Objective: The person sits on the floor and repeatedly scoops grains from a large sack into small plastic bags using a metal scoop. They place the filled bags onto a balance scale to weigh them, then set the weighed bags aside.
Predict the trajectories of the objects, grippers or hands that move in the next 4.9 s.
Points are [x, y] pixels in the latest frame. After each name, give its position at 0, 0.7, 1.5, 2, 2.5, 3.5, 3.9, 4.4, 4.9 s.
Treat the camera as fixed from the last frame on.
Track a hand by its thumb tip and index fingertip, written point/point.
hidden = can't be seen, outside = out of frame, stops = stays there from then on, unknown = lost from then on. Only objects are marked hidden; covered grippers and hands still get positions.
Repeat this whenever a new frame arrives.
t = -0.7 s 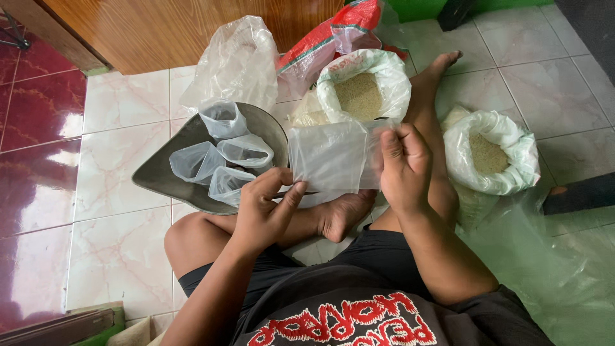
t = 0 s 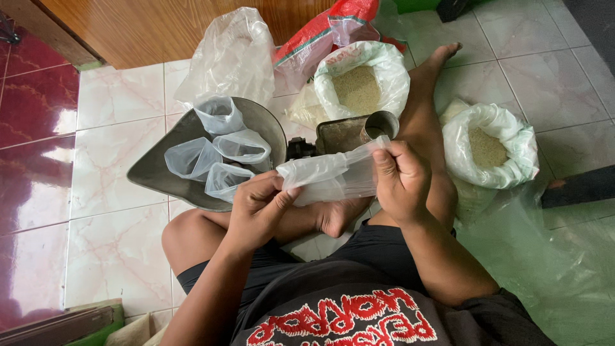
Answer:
small clear plastic bag: [332, 174] [324, 181] [338, 180] [352, 216] [327, 254] [337, 289] [411, 239] [538, 243] hidden
left hand: [299, 187]/[293, 201] [279, 171]/[290, 177] [308, 213]/[297, 218] [320, 229]/[317, 227] [304, 238]/[303, 235] [333, 219]/[317, 238] [335, 226]/[350, 218] [310, 237]/[313, 229] [314, 238]/[313, 229]
right hand: [379, 145]/[375, 155] [371, 155]/[367, 157] [393, 142]/[388, 151] [379, 187]/[349, 170] [362, 214]/[354, 221] [374, 259]/[350, 249] [464, 228]/[448, 210] [575, 258]/[582, 252] [465, 185]/[477, 166]

